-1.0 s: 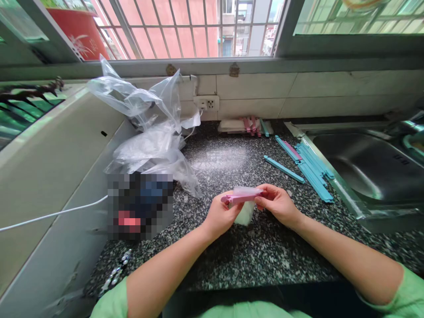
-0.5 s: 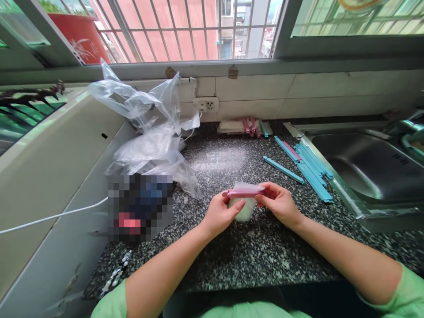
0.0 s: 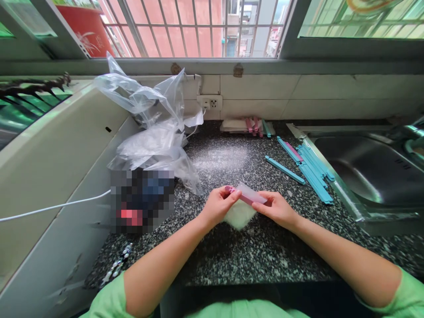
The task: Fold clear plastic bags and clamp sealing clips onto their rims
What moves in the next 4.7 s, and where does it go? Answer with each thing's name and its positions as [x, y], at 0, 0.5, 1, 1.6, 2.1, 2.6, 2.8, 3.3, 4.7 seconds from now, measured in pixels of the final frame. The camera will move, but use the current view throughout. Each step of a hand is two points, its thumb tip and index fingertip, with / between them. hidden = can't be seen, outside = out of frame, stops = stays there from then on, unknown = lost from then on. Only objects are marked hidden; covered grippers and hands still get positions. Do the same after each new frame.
pink sealing clip: [246, 197] [248, 197] [248, 196] [252, 186] [248, 190] [239, 183] [239, 183] [241, 143] hidden
small folded clear plastic bag: [240, 211] [241, 211] [241, 211] [253, 201] [246, 203] [240, 195] [237, 198] [235, 147] [229, 124]
left hand: [244, 191]/[236, 200] [244, 191]/[235, 198] [243, 190]/[237, 198] [250, 209]/[246, 216] [242, 191]/[237, 196] [235, 183]/[231, 184] [234, 179]/[231, 182] [234, 146]/[225, 139] [237, 150]/[239, 149]
right hand: [251, 204]/[247, 205] [249, 205]/[251, 209] [250, 204]/[253, 208] [262, 190]/[263, 194] [254, 199]/[252, 195] [254, 191]/[252, 187] [249, 193]/[249, 191] [246, 153]/[250, 154] [239, 147]/[240, 150]

